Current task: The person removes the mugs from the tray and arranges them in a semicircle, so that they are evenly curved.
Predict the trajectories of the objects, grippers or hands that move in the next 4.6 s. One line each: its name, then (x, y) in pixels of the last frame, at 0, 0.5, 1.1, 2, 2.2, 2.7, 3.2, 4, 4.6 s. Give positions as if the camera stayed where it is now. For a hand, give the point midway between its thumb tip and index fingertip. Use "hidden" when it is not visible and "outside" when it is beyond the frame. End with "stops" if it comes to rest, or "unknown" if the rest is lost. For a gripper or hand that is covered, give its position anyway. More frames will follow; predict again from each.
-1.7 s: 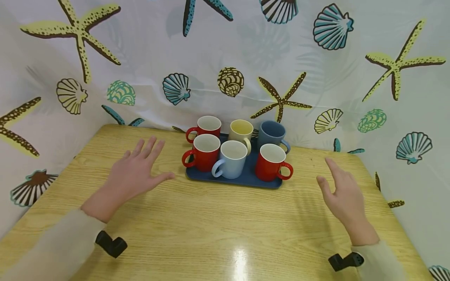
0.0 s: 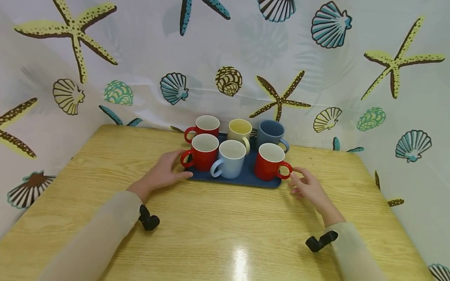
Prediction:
red mug with white interior: (269, 162) (269, 162) (270, 161) (269, 161) (268, 162) (272, 163) (280, 169) (290, 190) (296, 209)
right hand: (273, 168) (272, 167) (269, 167) (267, 167) (267, 168) (270, 170) (279, 178) (291, 200) (299, 217)

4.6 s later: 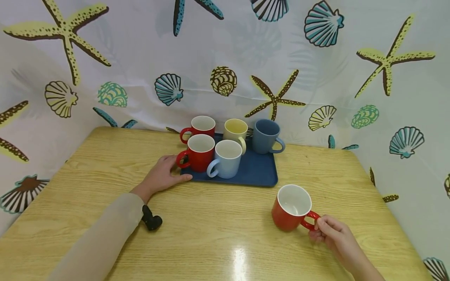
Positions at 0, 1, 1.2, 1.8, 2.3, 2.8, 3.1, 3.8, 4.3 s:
red mug with white interior: (292, 208) (300, 237) (301, 244) (297, 255) stops
right hand: (295, 215) (308, 242) (308, 248) (304, 257) (303, 260) (303, 249) (302, 241) (295, 216) (289, 191)

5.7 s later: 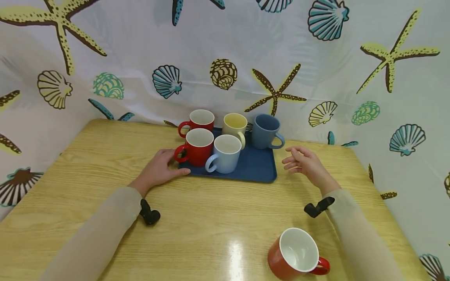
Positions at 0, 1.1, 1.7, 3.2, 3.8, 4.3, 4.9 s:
dark blue mug: (265, 131) (265, 131) (265, 132) (272, 134) (275, 143) (275, 152) (274, 160)
right hand: (270, 148) (266, 140) (261, 139) (268, 144) (274, 153) (276, 161) (277, 169)

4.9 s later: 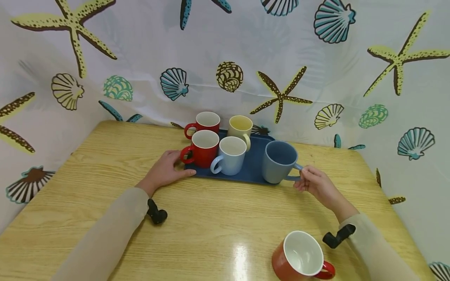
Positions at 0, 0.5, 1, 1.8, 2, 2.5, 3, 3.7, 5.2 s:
dark blue mug: (279, 162) (279, 175) (277, 189) (274, 207) (274, 209) (275, 217) stops
right hand: (282, 171) (284, 183) (285, 196) (284, 209) (285, 213) (283, 219) (284, 222) (281, 217) (273, 181)

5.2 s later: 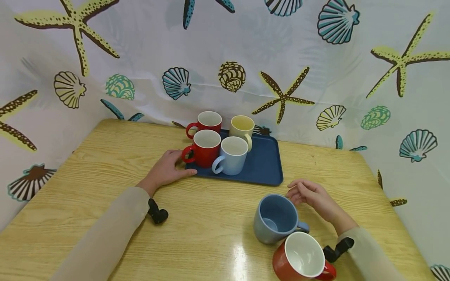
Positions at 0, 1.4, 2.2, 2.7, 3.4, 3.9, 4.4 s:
pale yellow mug: (242, 130) (242, 130) (242, 130) (242, 130) (245, 134) (251, 142) (256, 145)
right hand: (275, 182) (253, 142) (238, 142) (234, 143) (241, 146) (248, 148) (253, 153)

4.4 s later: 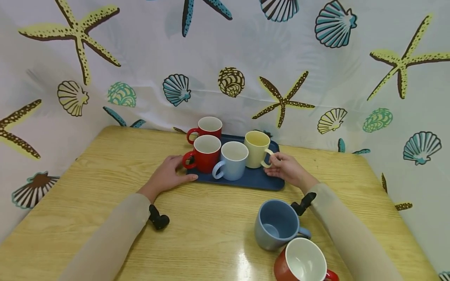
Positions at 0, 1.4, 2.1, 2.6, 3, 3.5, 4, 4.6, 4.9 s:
pale yellow mug: (257, 149) (266, 167) (256, 182) (252, 190) (249, 195) (249, 200) stops
right hand: (254, 157) (267, 176) (264, 187) (260, 191) (258, 194) (258, 198) (257, 199) (257, 197) (262, 195)

